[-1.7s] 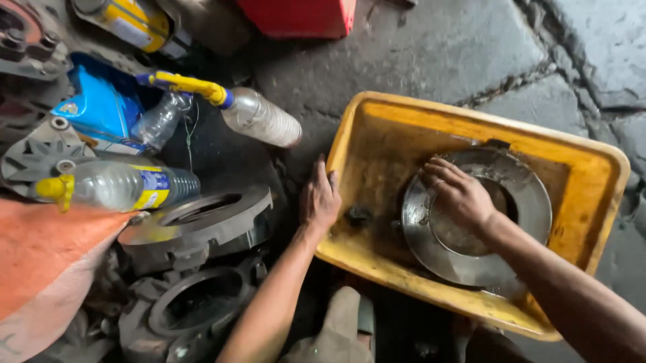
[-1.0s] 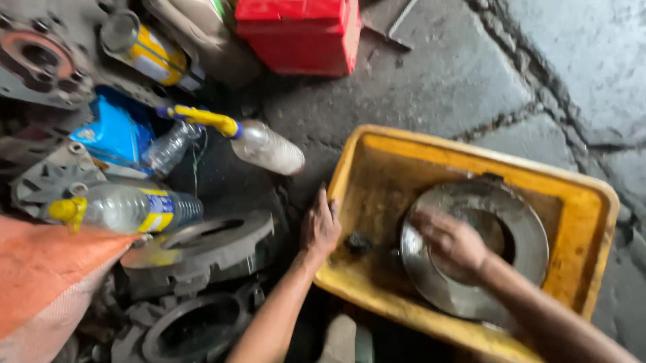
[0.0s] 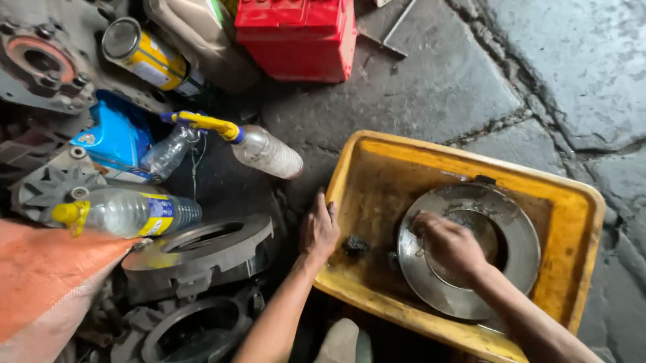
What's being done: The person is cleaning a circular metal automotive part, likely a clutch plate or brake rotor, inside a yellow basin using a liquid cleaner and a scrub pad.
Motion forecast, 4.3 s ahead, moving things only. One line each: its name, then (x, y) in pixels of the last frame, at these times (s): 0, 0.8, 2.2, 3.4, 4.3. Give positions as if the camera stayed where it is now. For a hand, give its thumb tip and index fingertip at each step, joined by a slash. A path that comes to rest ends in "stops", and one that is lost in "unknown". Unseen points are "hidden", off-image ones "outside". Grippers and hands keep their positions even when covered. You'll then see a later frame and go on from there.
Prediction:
small dark abrasive pad: (419, 224) (443, 208) (423, 225) (464, 192) (464, 199)
right hand: (433, 233)/(427, 226) (439, 213)/(438, 204) (431, 237)/(425, 211) (442, 255)/(432, 233) (468, 206)/(478, 192)

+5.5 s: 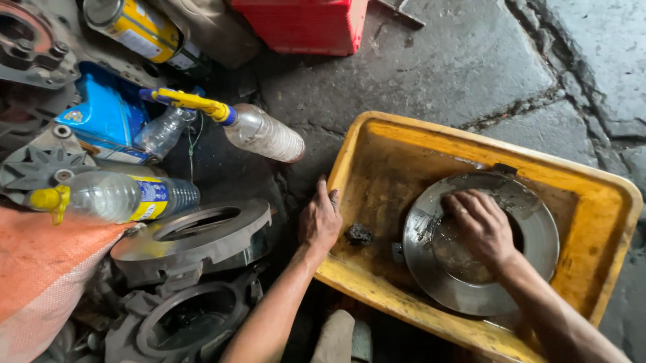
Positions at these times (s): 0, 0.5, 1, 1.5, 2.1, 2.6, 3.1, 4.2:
small dark abrasive pad: (449, 204) (467, 186) (417, 226) (435, 201) (439, 193) (439, 233) (448, 210) (489, 192)
right hand: (462, 213)/(452, 193) (463, 213)/(457, 196) (459, 214)/(449, 208) (445, 225)/(441, 223) (460, 218)/(452, 214) (457, 252)/(440, 240) (464, 218)/(459, 203) (486, 191)/(486, 179)

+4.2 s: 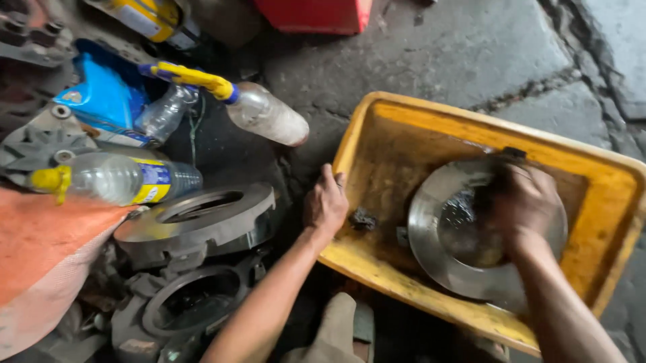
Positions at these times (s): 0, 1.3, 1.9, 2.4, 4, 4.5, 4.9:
small dark abrasive pad: (497, 182) (508, 183) (455, 191) (494, 203) (543, 255) (547, 252) (530, 269)
right hand: (494, 181)/(494, 168) (502, 186)/(500, 171) (481, 189)/(476, 178) (492, 200)/(487, 185) (547, 263)/(547, 252) (549, 263)/(549, 253) (539, 282)/(533, 266)

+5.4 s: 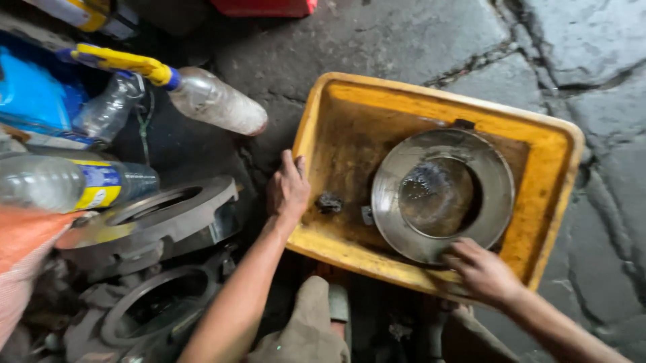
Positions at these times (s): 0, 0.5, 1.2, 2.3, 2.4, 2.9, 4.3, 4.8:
small dark abrasive pad: (447, 256) (430, 258) (455, 257) (394, 237) (405, 241) (409, 243) (403, 212) (391, 228)
right hand: (449, 279)/(444, 256) (447, 275)/(439, 252) (461, 276)/(455, 246) (400, 242)/(397, 234) (409, 246)/(403, 239) (414, 252)/(406, 243) (411, 220)/(402, 213) (402, 213)/(397, 206)

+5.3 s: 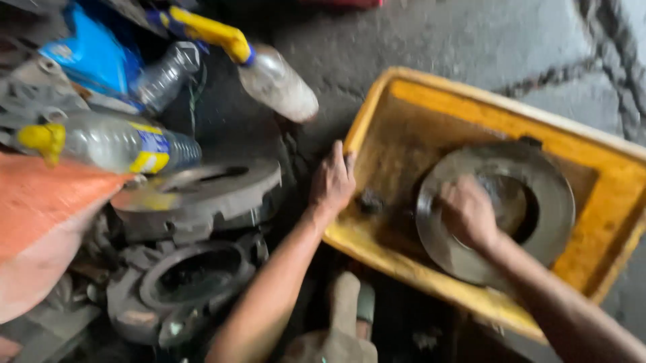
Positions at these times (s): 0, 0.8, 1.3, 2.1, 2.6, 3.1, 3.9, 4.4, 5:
small dark abrasive pad: (439, 201) (430, 204) (442, 181) (438, 239) (451, 195) (453, 199) (453, 212) (459, 192) (454, 201)
right hand: (450, 210)/(441, 203) (446, 191)/(449, 185) (448, 187)/(449, 175) (447, 231)/(439, 214) (448, 193)/(452, 191) (455, 196)/(456, 192) (462, 200)/(468, 199) (464, 194)/(470, 192) (457, 201)/(464, 201)

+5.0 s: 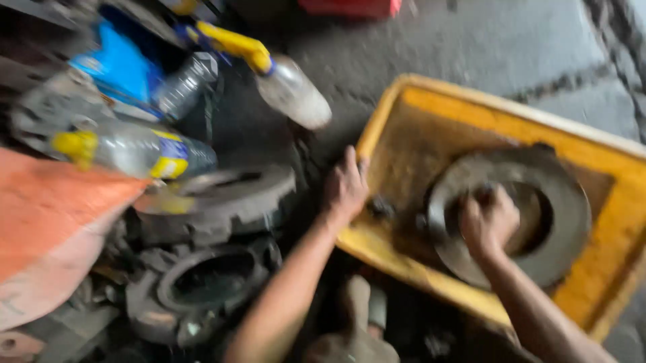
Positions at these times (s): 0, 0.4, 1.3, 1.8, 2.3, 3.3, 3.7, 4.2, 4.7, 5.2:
small dark abrasive pad: (464, 203) (476, 184) (460, 187) (440, 217) (468, 159) (443, 199) (460, 183) (498, 174) (501, 171) (535, 167)
right hand: (467, 203)/(475, 202) (474, 199)/(485, 201) (461, 196)/(469, 197) (455, 199)/(462, 191) (461, 178)/(463, 175) (446, 192)/(457, 193) (464, 184)/(472, 187) (502, 166)/(504, 169) (518, 167)/(519, 165) (531, 168)/(532, 168)

